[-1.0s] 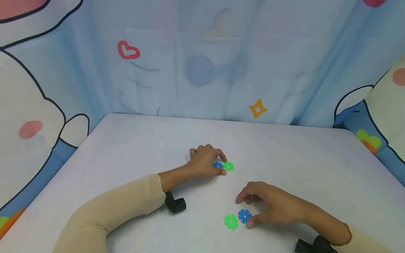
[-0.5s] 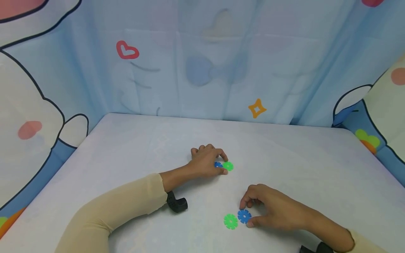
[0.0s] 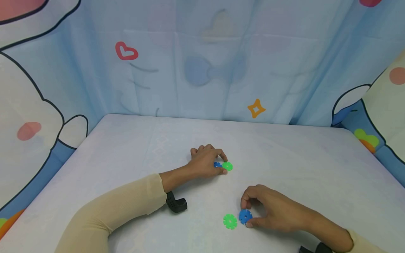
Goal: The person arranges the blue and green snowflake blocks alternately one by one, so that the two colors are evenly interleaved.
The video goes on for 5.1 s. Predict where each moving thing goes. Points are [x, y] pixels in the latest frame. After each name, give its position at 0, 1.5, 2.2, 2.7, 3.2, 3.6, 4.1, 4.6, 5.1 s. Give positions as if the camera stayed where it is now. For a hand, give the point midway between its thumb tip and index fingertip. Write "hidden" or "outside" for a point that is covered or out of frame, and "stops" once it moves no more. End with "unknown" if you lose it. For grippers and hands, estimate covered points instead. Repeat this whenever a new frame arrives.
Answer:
blue snowflake block: [246, 216] [243, 211] [243, 209] [243, 208] [245, 195] [247, 179] [241, 166] [239, 164] [238, 164]

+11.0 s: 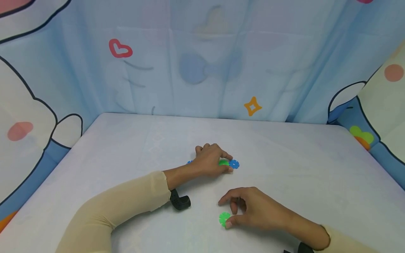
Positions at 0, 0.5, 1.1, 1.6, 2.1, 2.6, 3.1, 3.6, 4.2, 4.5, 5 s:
green snowflake block: [225, 219] [225, 219] [225, 219] [225, 219] [227, 218] [228, 224] [227, 230] [225, 230] [242, 186] [250, 169] [247, 162]
right hand: [233, 212] [231, 215] [231, 217] [231, 216] [235, 218] [238, 222] [238, 227] [236, 225] [252, 182] [260, 168] [257, 160]

